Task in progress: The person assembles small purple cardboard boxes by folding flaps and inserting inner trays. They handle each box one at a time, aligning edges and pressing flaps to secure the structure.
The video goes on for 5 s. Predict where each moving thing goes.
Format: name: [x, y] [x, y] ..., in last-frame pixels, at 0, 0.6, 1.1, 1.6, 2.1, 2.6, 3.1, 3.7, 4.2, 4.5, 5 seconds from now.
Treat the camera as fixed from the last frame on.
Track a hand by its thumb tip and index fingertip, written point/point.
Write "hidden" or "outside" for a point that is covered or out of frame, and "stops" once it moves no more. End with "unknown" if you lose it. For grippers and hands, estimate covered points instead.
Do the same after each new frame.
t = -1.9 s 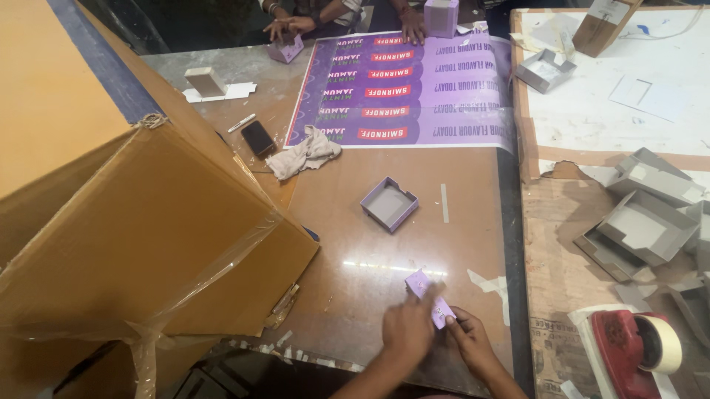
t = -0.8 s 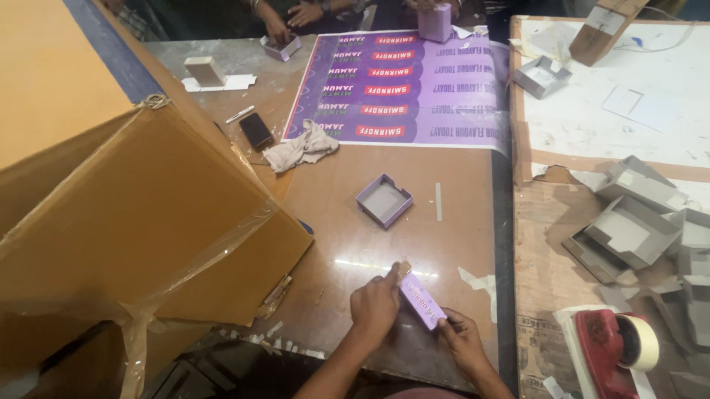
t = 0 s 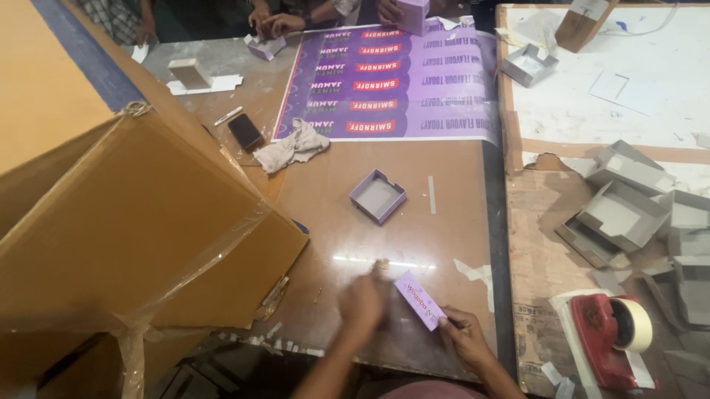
purple cardboard box: [418, 301] [414, 292] [421, 295] [413, 295] [409, 297] [414, 299] [426, 302] [418, 299] [428, 282] [426, 272] [424, 275]
flat wooden folding stick: [371, 285] [399, 305] [394, 286] [381, 268] [409, 325] [398, 316] [403, 305] [404, 310] [376, 287] [391, 263] [396, 243]
left hand: [385, 281]/[380, 274] [414, 305]/[420, 283] [404, 291]/[413, 272] [384, 266]/[386, 255] [412, 322]/[421, 303] [405, 309]/[417, 293] [409, 305]/[415, 287] [416, 307]/[424, 288] [385, 279]/[392, 273] [392, 264]/[405, 253] [408, 253]/[418, 243]
right hand: [441, 316]/[432, 306] [431, 312]/[426, 307] [432, 310]/[424, 309] [426, 317]/[420, 315] [420, 325]/[415, 320] [427, 322]/[419, 312] [429, 334]/[424, 315] [428, 321]/[420, 313] [464, 279]/[471, 265] [432, 315]/[448, 254] [430, 310]/[450, 257]

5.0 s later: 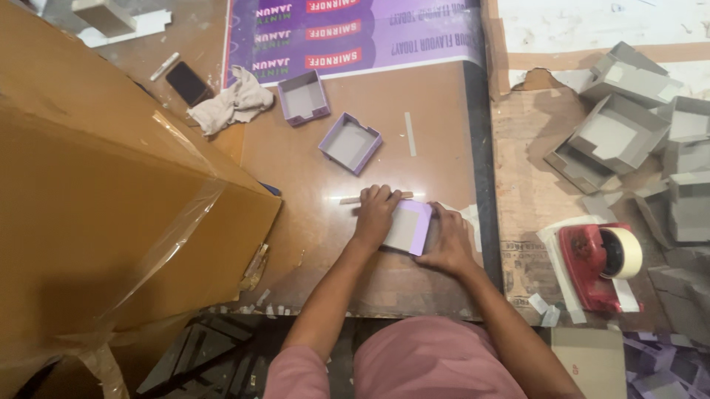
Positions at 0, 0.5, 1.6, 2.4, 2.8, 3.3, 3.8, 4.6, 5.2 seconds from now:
purple cardboard box: [409, 227] [400, 226] [405, 223] [427, 233] [430, 235] [422, 245] [418, 245] [536, 332] hidden
purple cardboard box: [351, 143] [351, 143] [351, 143] [351, 143] [351, 143] [351, 143] [351, 143] [361, 141] [380, 193]
flat wooden folding stick: [376, 198] [369, 247] [381, 271] [366, 270] [364, 275] [363, 274] [364, 278] [366, 188] [373, 237]
left hand: [390, 207]/[400, 196] [377, 250]/[378, 243] [388, 282]/[399, 272] [377, 272]/[384, 262] [376, 276]/[382, 265] [375, 275]/[381, 264] [373, 280]/[377, 266] [380, 178]/[363, 164] [383, 232]/[379, 221]
right hand: [418, 261]/[435, 205] [414, 262]/[432, 208] [420, 262]/[433, 205] [432, 271]/[438, 239] [434, 271]/[440, 232] [435, 284]/[458, 216] [428, 279]/[442, 230] [501, 330]/[524, 283] [477, 302]/[479, 264]

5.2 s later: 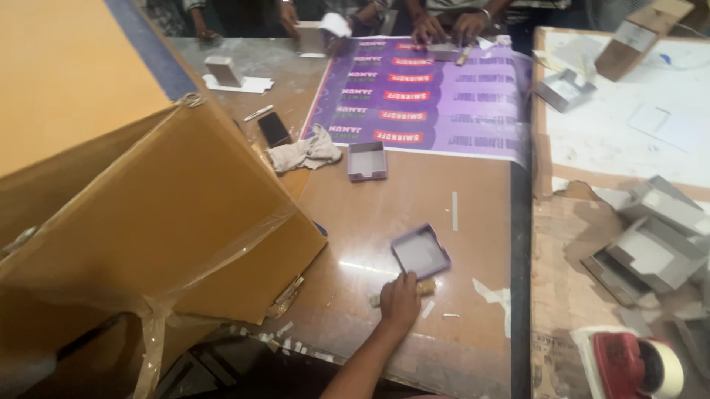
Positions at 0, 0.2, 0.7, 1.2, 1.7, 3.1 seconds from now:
purple cardboard box: [420, 253] [433, 301] [438, 355] [447, 310] [437, 317] [431, 311]
flat wooden folding stick: [404, 294] [405, 333] [397, 335] [409, 295] [402, 296] [390, 273]
left hand: [415, 292]/[413, 280] [413, 334]/[413, 324] [415, 355]/[413, 342] [417, 285]/[421, 289] [419, 298]/[429, 284] [402, 272]/[411, 262]
right hand: [500, 390]/[507, 350] [483, 368]/[487, 333] [451, 363]/[443, 350] [460, 335]/[452, 332] [446, 339]/[443, 340] [443, 337]/[439, 334]

